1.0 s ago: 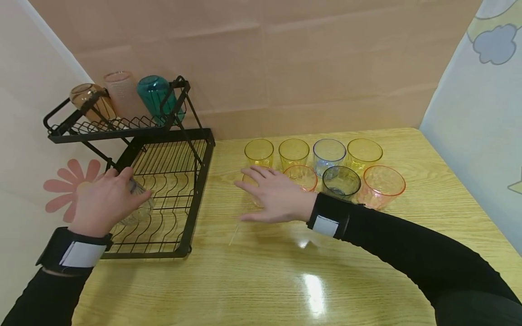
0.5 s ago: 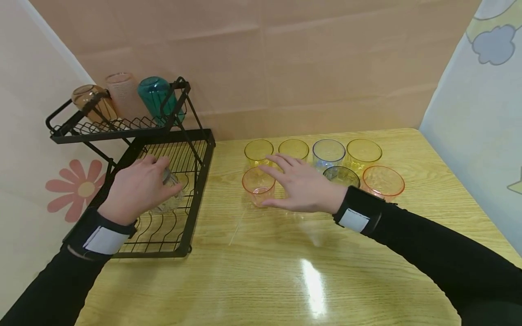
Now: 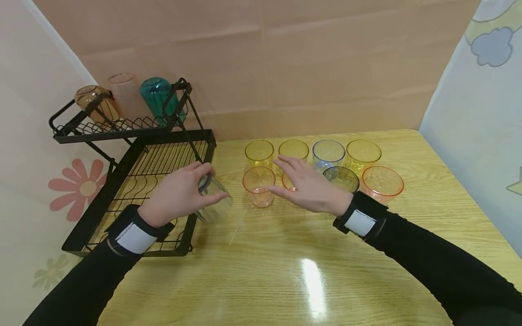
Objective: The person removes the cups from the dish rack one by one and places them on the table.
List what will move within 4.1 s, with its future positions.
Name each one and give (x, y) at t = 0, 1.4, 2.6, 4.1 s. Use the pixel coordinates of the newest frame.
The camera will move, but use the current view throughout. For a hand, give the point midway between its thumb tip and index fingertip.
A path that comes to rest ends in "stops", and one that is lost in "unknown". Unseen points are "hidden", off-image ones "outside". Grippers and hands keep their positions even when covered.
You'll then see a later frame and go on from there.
clear blue-rimmed cup: (212, 197) (252, 181) (260, 216) (257, 220)
left hand: (221, 190) (252, 171) (197, 180) (172, 75)
right hand: (275, 173) (271, 163) (250, 216) (247, 211)

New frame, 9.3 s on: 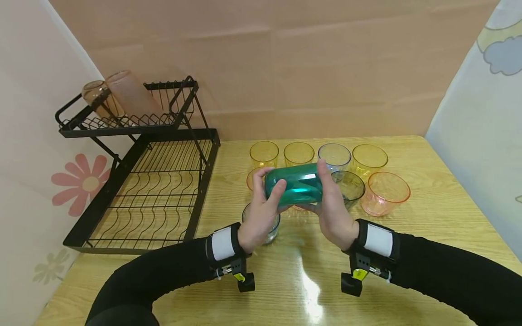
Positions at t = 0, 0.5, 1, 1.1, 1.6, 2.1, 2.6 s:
teal cup: (294, 185) (298, 194) (313, 211) (314, 211) (310, 221) stops
left hand: (283, 174) (292, 191) (248, 212) (238, 209) (198, 181) (175, 153) (162, 114)
right hand: (316, 164) (318, 178) (320, 194) (318, 198) (304, 216) (299, 216) (306, 218)

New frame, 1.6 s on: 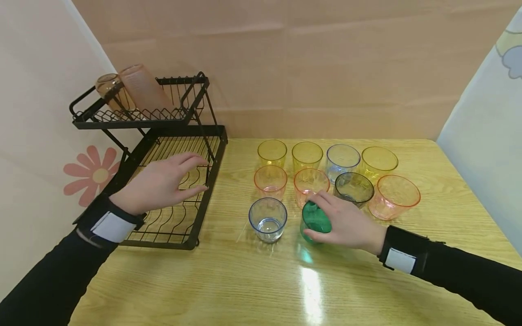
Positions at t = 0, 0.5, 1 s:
left hand: (207, 177) (185, 148) (174, 109)

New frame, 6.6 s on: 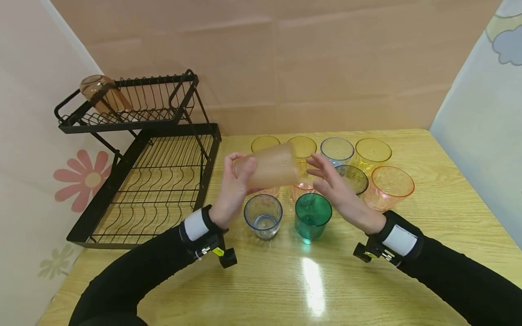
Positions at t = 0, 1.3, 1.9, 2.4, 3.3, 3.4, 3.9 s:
frosted pink cup: (268, 168) (339, 177) (370, 198) (360, 213) stops
left hand: (252, 158) (254, 192) (178, 153) (150, 134) (109, 85) (104, 81) (92, 66)
right hand: (316, 163) (362, 155) (378, 187) (353, 209) (345, 211) (347, 206) (346, 168)

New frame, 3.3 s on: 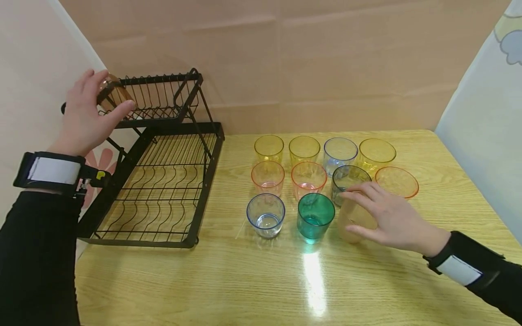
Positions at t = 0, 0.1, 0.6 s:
left hand: (114, 84) (110, 79) (98, 65)
right hand: (348, 211) (351, 206) (350, 168)

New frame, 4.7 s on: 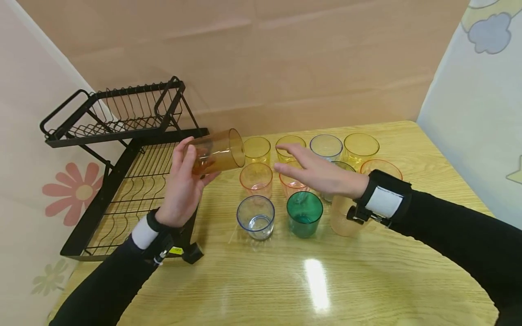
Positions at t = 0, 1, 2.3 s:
amber brown cup: (216, 152) (286, 153) (420, 190)
left hand: (193, 141) (274, 143) (200, 166)
right hand: (280, 154) (310, 127) (418, 177)

